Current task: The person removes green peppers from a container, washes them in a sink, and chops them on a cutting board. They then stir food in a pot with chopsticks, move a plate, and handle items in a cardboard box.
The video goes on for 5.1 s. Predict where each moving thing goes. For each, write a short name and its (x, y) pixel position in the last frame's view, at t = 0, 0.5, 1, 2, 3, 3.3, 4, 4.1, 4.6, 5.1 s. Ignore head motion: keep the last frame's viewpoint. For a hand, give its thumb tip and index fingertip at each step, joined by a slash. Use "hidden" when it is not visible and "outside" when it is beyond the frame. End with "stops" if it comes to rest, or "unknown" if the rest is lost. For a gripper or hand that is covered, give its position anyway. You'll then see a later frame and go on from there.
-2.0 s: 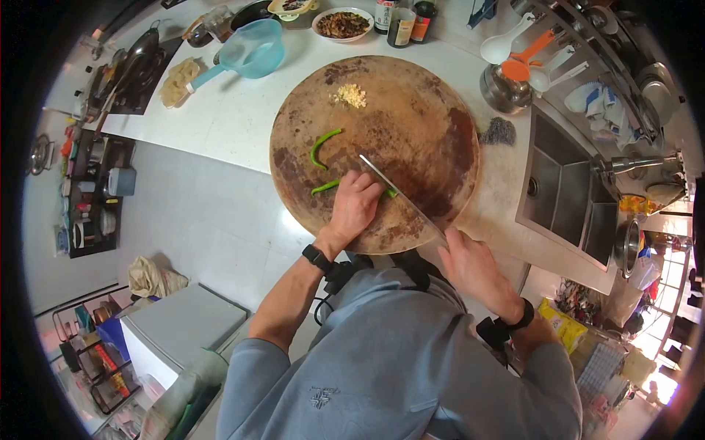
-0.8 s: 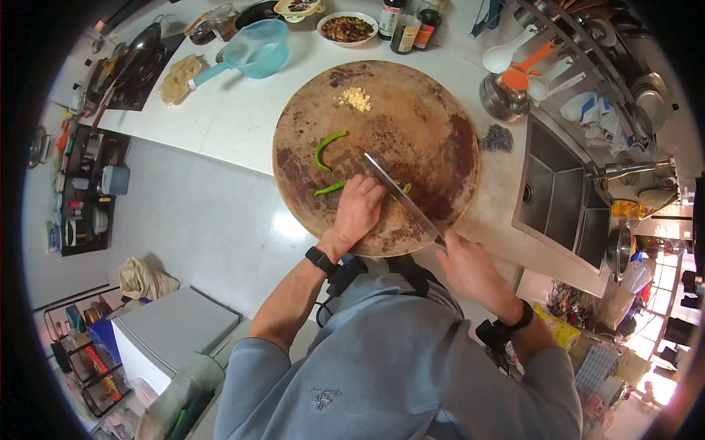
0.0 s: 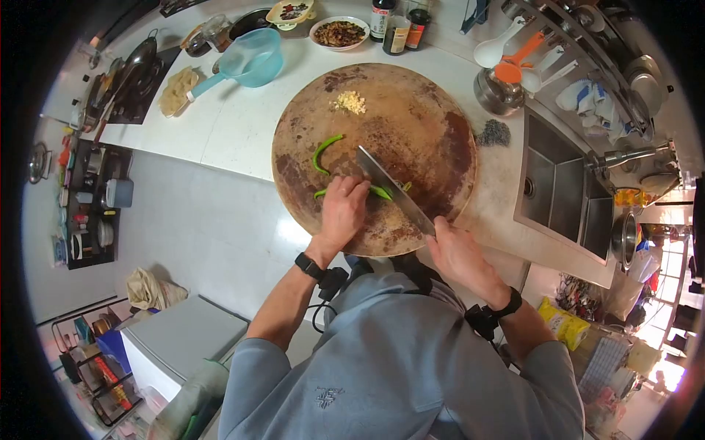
steel cleaver with wooden handle: (394, 190) (395, 191) (391, 202) (376, 201) (381, 202) (380, 200) (369, 199) (366, 201) (375, 202) (365, 195)
long green pepper: (352, 189) (354, 191) (351, 193) (339, 190) (353, 190) (356, 195) (346, 194) (355, 202) stops
left hand: (362, 194)/(368, 183) (365, 202)/(370, 194) (362, 209)/(367, 206) (357, 212)/(364, 204) (361, 206)/(368, 200) (356, 213)/(365, 203) (352, 217)/(361, 207) (343, 211)/(351, 198) (352, 206)/(358, 198) (352, 207)/(356, 199)
right hand: (431, 237)/(441, 231) (430, 238)/(440, 232) (425, 254)/(436, 248) (414, 254)/(424, 248) (421, 252)/(430, 246) (418, 249)/(427, 242) (408, 246)/(416, 239) (408, 249)/(415, 243) (417, 250)/(425, 242) (407, 240)/(415, 233)

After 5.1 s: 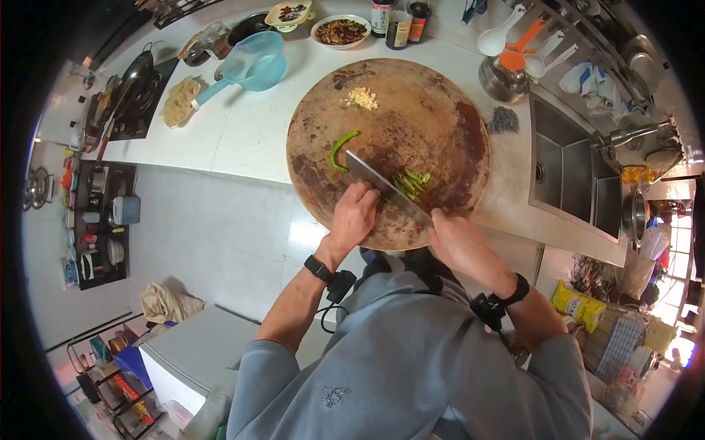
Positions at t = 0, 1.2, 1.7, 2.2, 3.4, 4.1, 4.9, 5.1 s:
steel cleaver with wooden handle: (389, 189) (404, 183) (432, 173) (415, 180) (396, 179) (392, 176) (397, 184) (399, 179)
curved green pepper: (335, 147) (335, 147) (381, 162) (394, 183) (381, 189) (378, 187) hidden hidden
pile of green pepper slices: (411, 184) (411, 184) (436, 156) (417, 163) stops
left hand: (374, 202)/(378, 195) (340, 162)/(336, 156) (366, 171)/(369, 163) (382, 187)/(386, 180) (378, 191)/(380, 185) (374, 188)/(375, 181) (375, 192)/(378, 186) (373, 195)/(376, 187)
right hand: (434, 231)/(440, 224) (449, 228)/(458, 222) (465, 216)/(476, 214) (456, 224)/(465, 218) (435, 223)/(443, 219) (433, 215)/(442, 213) (444, 225)/(449, 220) (443, 219)/(448, 214)

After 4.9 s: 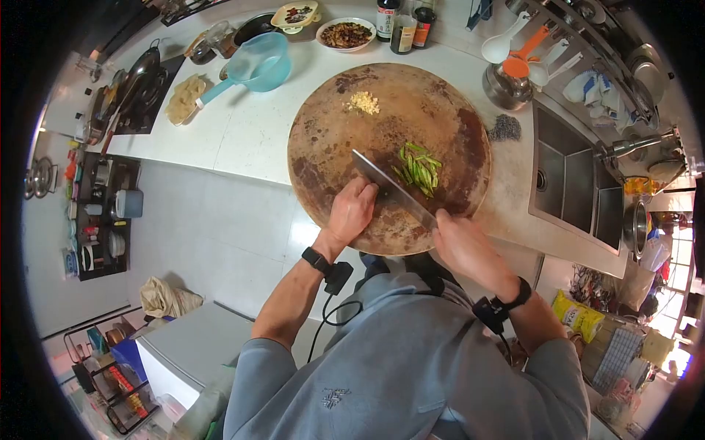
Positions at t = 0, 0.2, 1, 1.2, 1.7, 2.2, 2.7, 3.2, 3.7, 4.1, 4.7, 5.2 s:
steel cleaver with wooden handle: (394, 189) (397, 185) (390, 196) (416, 170) (437, 143) (429, 147) (430, 158) (416, 169) (426, 159) (429, 165) (443, 147) (446, 136)
left hand: (373, 197)/(377, 191) (371, 200)/(375, 192) (366, 203)/(366, 199) (386, 188)/(386, 182) (381, 201)/(375, 202) (436, 367)/(433, 364) (419, 360)/(416, 358) (423, 382)/(422, 380) (426, 380)/(425, 378) (351, 353)/(342, 344) (456, 213)/(459, 198) (399, 157)/(398, 148)
right hand: (440, 232)/(446, 227) (439, 226)/(445, 221) (436, 231)/(442, 226) (454, 211)/(463, 208) (474, 189)/(481, 181) (480, 183)/(484, 169) (477, 188)/(477, 172) (461, 200)/(461, 186) (457, 199)/(460, 182) (458, 206)/(465, 195) (477, 191)/(479, 178) (483, 177)/(480, 164)

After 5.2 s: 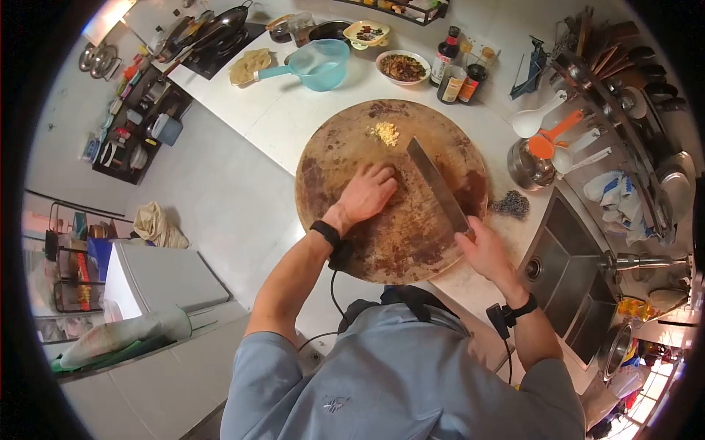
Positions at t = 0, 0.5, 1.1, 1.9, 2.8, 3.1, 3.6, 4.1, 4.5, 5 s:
steel cleaver with wooden handle: (438, 187) (379, 219) (427, 180) (382, 195) (353, 168) (359, 165) (370, 183) (428, 180) (433, 194) (412, 172)
pile of green pepper slices: (401, 209) (401, 209) (374, 181) (383, 180) (355, 128) (362, 129) (369, 129) (364, 133) stops
left hand: (391, 191)/(394, 183) (313, 175)/(317, 174) (350, 192)/(349, 156) (369, 191)/(384, 160) (327, 152)/(340, 150) (338, 145)/(348, 144) (348, 144)/(359, 143) (343, 142)/(347, 138) (406, 202)/(400, 192) (368, 133)/(368, 132)
right hand: (459, 237)/(462, 225) (427, 249)/(428, 235) (432, 224)/(441, 222) (354, 231)/(368, 229) (305, 194)/(317, 196) (313, 198)/(328, 194) (328, 213)/(341, 218) (417, 229)/(433, 217) (426, 249)/(442, 235) (407, 221)/(422, 208)

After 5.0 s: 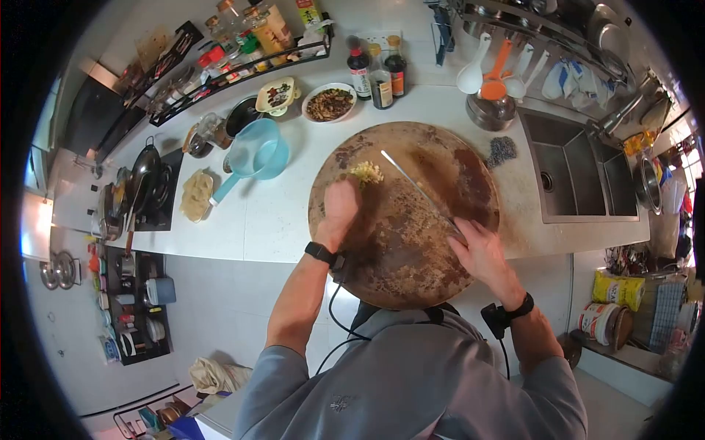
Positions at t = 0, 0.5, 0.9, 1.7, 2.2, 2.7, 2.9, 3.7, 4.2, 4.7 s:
steel cleaver with wooden handle: (419, 192) (393, 189) (422, 182) (450, 173) (448, 175) (450, 175) (447, 178) stops
round wooden cutting board: (404, 214) (404, 214) (404, 214) (404, 214) (404, 214) (404, 214) (404, 214) (405, 214) (389, 210) (395, 211)
left hand: (355, 185)/(352, 183) (334, 175)/(365, 176) (336, 172)/(347, 167) (347, 197)/(350, 189) (317, 229)/(317, 225) (346, 256)/(345, 253) (350, 262)/(350, 257) (355, 292)/(367, 295) (324, 281)/(339, 286) (315, 300)/(318, 299)
right hand: (451, 237)/(455, 218) (422, 220)/(421, 224) (444, 223)/(444, 227) (465, 221)/(468, 199) (465, 222)/(467, 204) (465, 228)/(470, 209) (473, 247)/(486, 226) (455, 287)/(453, 282) (436, 298)/(446, 293) (466, 257)/(472, 248)

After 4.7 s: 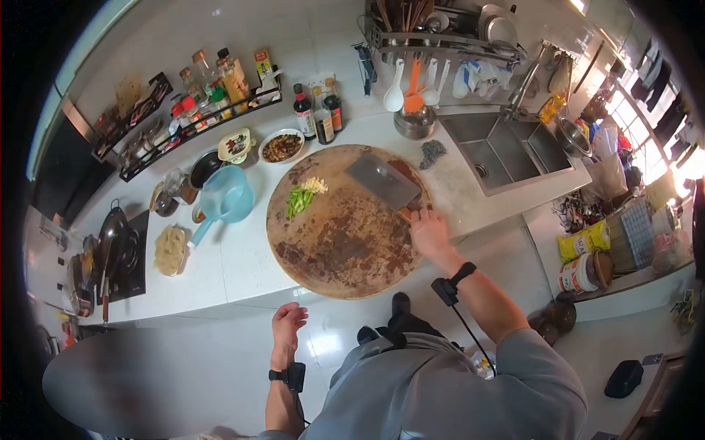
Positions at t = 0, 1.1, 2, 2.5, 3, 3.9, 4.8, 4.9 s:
steel cleaver with wooden handle: (384, 183) (369, 162) (366, 163) (368, 162) (368, 162) (368, 162) hidden hidden
left hand: (296, 305)/(299, 305) (363, 270)/(351, 265) (368, 278)/(350, 269) (369, 288)/(347, 274) (368, 297)/(347, 281) (452, 241)/(445, 232) (571, 185)/(570, 182) (582, 183)/(581, 179)
right hand: (415, 227)/(417, 219) (412, 193)/(411, 177) (413, 192)/(410, 177) (415, 199)/(414, 177) (460, 221)/(457, 207) (528, 296)/(528, 295) (564, 304)/(563, 309) (575, 290)/(574, 294)

